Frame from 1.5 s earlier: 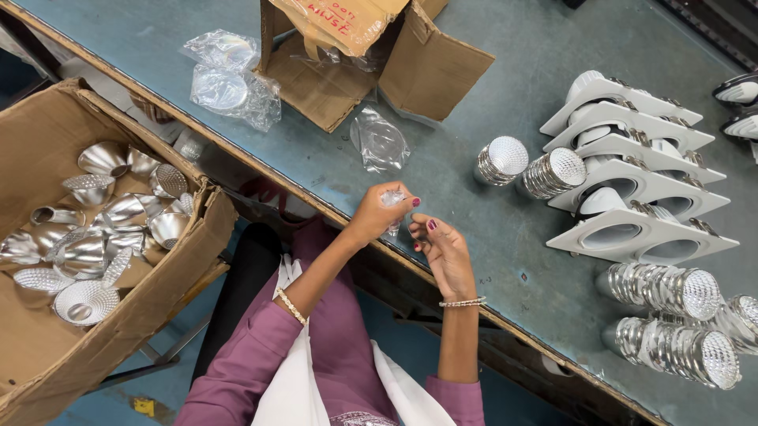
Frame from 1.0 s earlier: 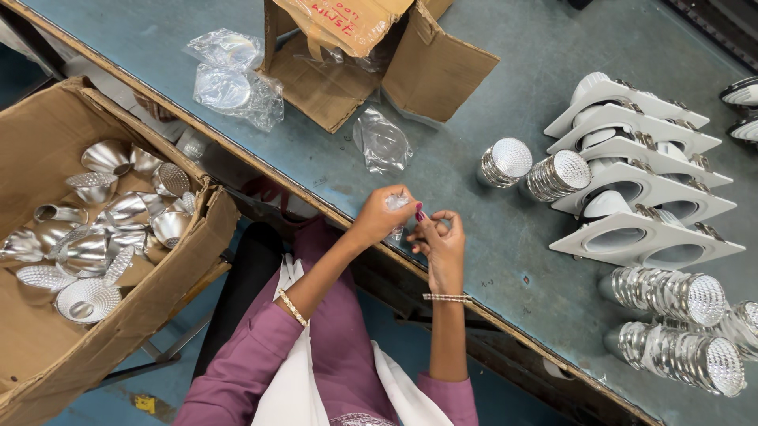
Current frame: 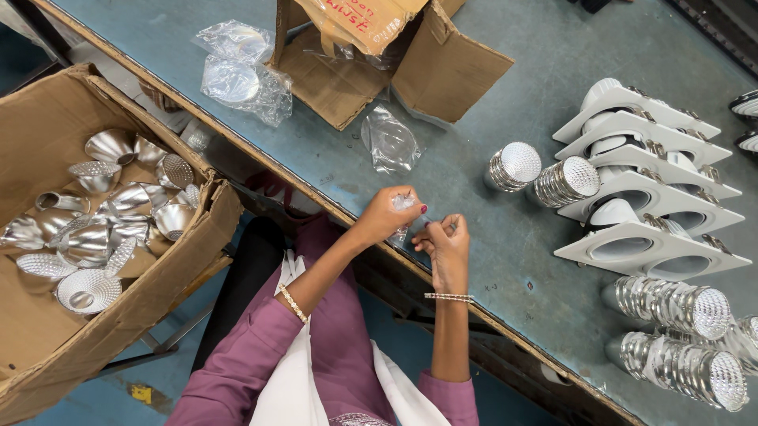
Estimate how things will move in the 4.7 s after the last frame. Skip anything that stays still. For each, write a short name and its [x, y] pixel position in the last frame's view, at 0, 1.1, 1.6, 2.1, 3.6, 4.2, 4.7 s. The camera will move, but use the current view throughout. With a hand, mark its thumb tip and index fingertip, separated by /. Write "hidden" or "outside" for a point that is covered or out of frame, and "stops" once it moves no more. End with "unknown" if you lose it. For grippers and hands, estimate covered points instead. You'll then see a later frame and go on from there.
clear round diffuser disc: hidden hidden hidden hidden [443, 226] [454, 230] [466, 264]
small clear plastic sleeve: hidden hidden hidden hidden [443, 229] [451, 233] [426, 216]
left hand: [424, 208]/[416, 213] [417, 199]/[419, 206] [425, 217]/[429, 207] [429, 202]/[424, 216] [418, 204]/[418, 205] [421, 214]/[418, 214] [432, 239]/[431, 230]
right hand: [431, 221]/[442, 225] [449, 225]/[443, 217] [453, 226]/[446, 221] [452, 228]/[444, 228] [472, 242]/[464, 233] [488, 246]/[481, 240] [495, 268]/[484, 269]

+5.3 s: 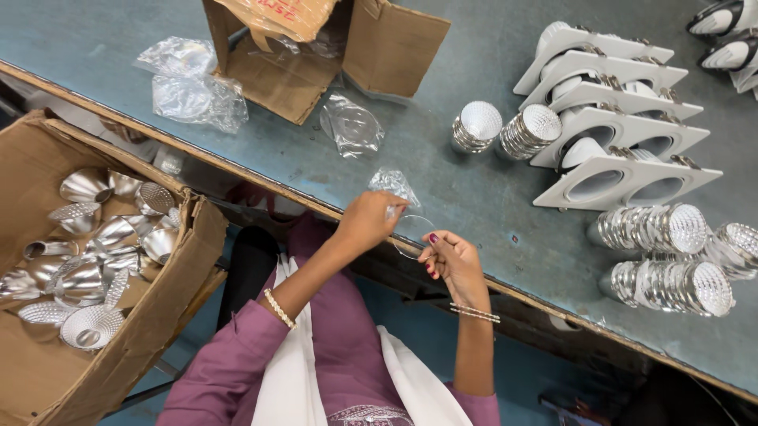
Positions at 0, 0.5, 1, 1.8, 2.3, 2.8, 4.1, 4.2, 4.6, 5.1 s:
crumpled clear plastic wad: hidden hidden hidden [323, 275] [273, 268] hidden [308, 151] [307, 151] [299, 150] [311, 161]
clear round diffuser disc: [413, 235] [410, 223] [383, 235] [335, 228] [304, 224] [173, 75] [181, 89] stops
small clear plastic sleeve: [393, 188] [393, 188] [393, 188] [289, 241] [299, 220] [179, 71] hidden hidden hidden hidden
clear round diffuser disc: hidden hidden hidden hidden hidden hidden [350, 146] [351, 147] [357, 155] [352, 167]
small clear plastic sleeve: hidden hidden hidden hidden hidden hidden [347, 147] [347, 147] [353, 155] [353, 167]
left hand: [403, 207]/[408, 203] [401, 241]/[414, 206] [386, 240]/[404, 193] [340, 264]/[362, 224] [301, 255]/[301, 228] [179, 91]/[175, 83] [336, 150]/[331, 157] [334, 149]/[332, 156] [327, 149]/[335, 143] [338, 168]/[342, 162]
right hand: [436, 236]/[425, 241] [429, 230]/[415, 229] [395, 241]/[390, 226] [346, 244]/[346, 244] [329, 231]/[330, 258] [320, 241]/[315, 242] [381, 166]/[383, 156] [375, 164]/[379, 159] [377, 166]/[379, 165] [393, 175]/[385, 177]

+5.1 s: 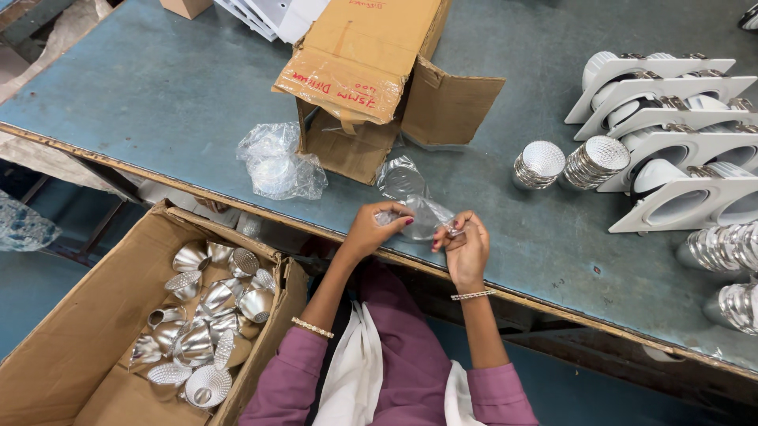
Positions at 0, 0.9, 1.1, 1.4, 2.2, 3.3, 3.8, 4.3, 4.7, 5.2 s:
crumpled clear plastic wad: [385, 218] [377, 210] [386, 216] [393, 217] [378, 210] [437, 235] [438, 233] [436, 233] [435, 232] [426, 243]
clear round diffuser disc: [423, 219] [419, 223] [413, 217] [450, 202] hidden [483, 245] [485, 245] [480, 248] [478, 246] [464, 228]
small clear plastic sleeve: [424, 219] [411, 226] [411, 227] [419, 237] hidden hidden hidden hidden hidden hidden
silver reflector cup: [542, 160] [542, 160] [542, 160] [542, 160] [545, 144] [472, 242] [473, 243] [471, 244] [470, 243] [457, 228]
left hand: [410, 221]/[412, 215] [404, 210]/[399, 214] [410, 220]/[401, 218] [419, 223]/[410, 204] [396, 211]/[391, 206] [456, 258]/[471, 223] [456, 250]/[470, 224] [457, 244]/[471, 231] [455, 244]/[470, 231] [449, 222]/[459, 218]
right hand: [463, 222]/[456, 225] [420, 233]/[434, 187] [396, 235]/[421, 189] [435, 209]/[473, 174] [531, 160]/[556, 128] [460, 269]/[492, 221] [465, 275]/[487, 218] [470, 278]/[485, 219] [466, 278]/[483, 220] [451, 257]/[465, 208]

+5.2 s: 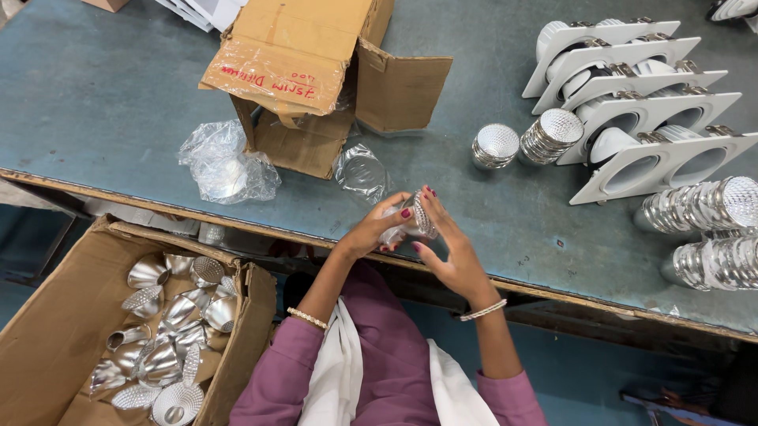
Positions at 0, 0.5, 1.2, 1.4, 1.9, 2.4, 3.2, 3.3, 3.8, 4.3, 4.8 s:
crumpled clear plastic wad: [390, 234] [395, 239] [396, 239] [398, 240] [399, 223] [406, 222] [368, 223] [367, 224] [358, 233] [333, 260] [273, 306]
clear round diffuser disc: [425, 215] [420, 212] [416, 207] [417, 207] [438, 225] [435, 224] [406, 219] [403, 222] [389, 224] [373, 242] [308, 273]
silver reflector cup: [417, 217] [415, 217] [411, 214] [413, 214] [435, 232] [435, 232] [405, 228] [402, 231] [390, 236] [375, 256] [304, 281]
left hand: [410, 211]/[421, 205] [409, 205]/[412, 211] [408, 203]/[421, 196] [409, 206]/[418, 195] [429, 234]/[428, 204] [430, 230]/[439, 218] [399, 228]/[403, 216] [395, 230]/[400, 217] [386, 236]/[382, 221] [357, 263]/[359, 245] [303, 301]/[294, 275]
right hand: [413, 247]/[423, 196] [408, 229]/[421, 193] [404, 226]/[414, 188] [410, 228]/[417, 190] [437, 245]/[434, 217] [434, 239]/[435, 219] [405, 245]/[414, 218] [404, 245]/[409, 220] [383, 254]/[391, 221] [383, 274]/[391, 236] [354, 304]/[349, 261]

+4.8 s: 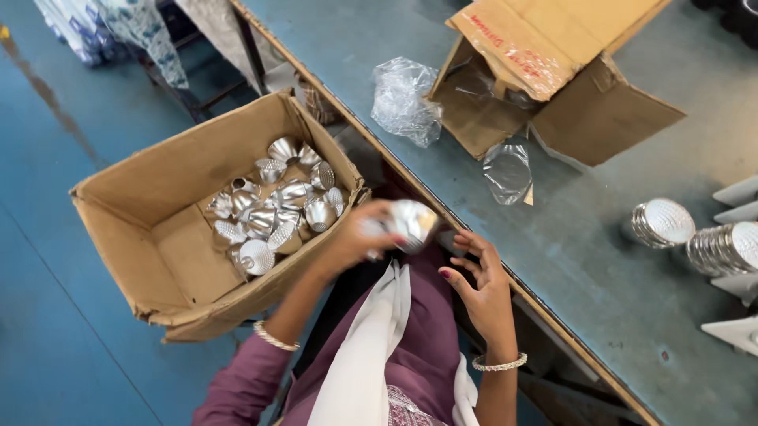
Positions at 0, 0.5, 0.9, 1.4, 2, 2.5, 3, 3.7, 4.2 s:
crumpled clear plastic wad: [373, 231] [213, 219] [254, 206] [380, 253] [373, 241] [402, 245] [404, 237] [479, 277] [540, 298]
clear round diffuser disc: [507, 173] [507, 173] [503, 164] [469, 204] [446, 246] [466, 250] [501, 258] [538, 291] [589, 318]
small clear plastic sleeve: [507, 172] [507, 172] [500, 168] [453, 225] [421, 246] [415, 268] [408, 268] [483, 311] [547, 332]
silver reflector cup: [410, 226] [220, 214] [208, 243] stops
left hand: [399, 242]/[402, 217] [233, 230]/[210, 213] [273, 205]/[259, 186] [407, 247]/[406, 227] [396, 243]/[400, 243] [430, 246]/[438, 240] [439, 239]/[426, 249] [497, 284]/[509, 289] [574, 303]/[567, 305]
right hand: [443, 270]/[460, 233] [509, 191]/[527, 179] [493, 180]/[531, 159] [472, 227]/[470, 220] [487, 246]/[479, 242] [502, 247]/[494, 242] [538, 257]/[530, 251] [577, 288]/[567, 282] [625, 315]/[613, 312]

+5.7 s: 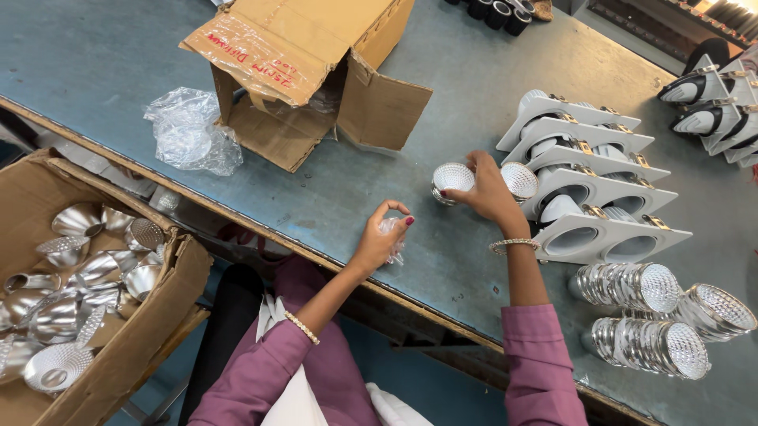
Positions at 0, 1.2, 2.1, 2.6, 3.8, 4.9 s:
crumpled clear plastic wad: [390, 230] [403, 258] [399, 259] [396, 253] [365, 244] [265, 271]
clear round diffuser disc: [454, 179] [436, 245] [432, 243] [428, 238] [378, 207] [263, 225]
small clear plastic sleeve: [396, 252] [403, 276] [399, 277] [395, 272] [365, 255] [271, 283]
silver reflector cup: [452, 182] [430, 251] [427, 250] [424, 245] [375, 216] [263, 232]
left hand: [411, 219]/[408, 216] [428, 267]/[445, 233] [425, 271]/[440, 232] [423, 259]/[432, 226] [361, 189]/[390, 217] [224, 216]/[290, 215]
right hand: [445, 195]/[470, 157] [424, 278]/[451, 236] [418, 281]/[448, 233] [412, 271]/[442, 227] [373, 234]/[369, 199] [357, 257]/[357, 241]

